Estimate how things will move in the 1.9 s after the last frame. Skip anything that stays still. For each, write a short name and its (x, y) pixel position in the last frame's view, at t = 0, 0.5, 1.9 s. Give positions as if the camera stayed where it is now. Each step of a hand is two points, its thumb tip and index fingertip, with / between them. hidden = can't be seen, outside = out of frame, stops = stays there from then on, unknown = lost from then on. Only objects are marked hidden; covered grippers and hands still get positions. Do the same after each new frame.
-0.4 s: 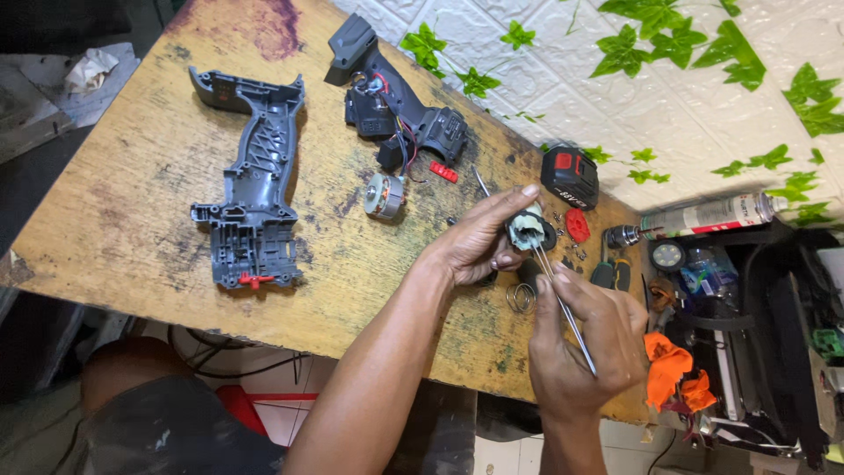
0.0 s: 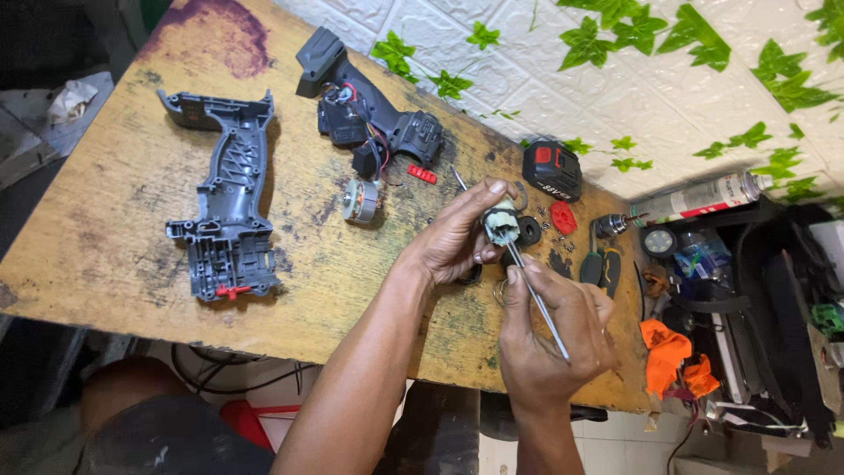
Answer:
greased pale green gear assembly: (501, 224) (501, 222) (486, 206)
left hand: (503, 188)/(512, 196) (502, 189)/(512, 193) (483, 181)/(498, 181)

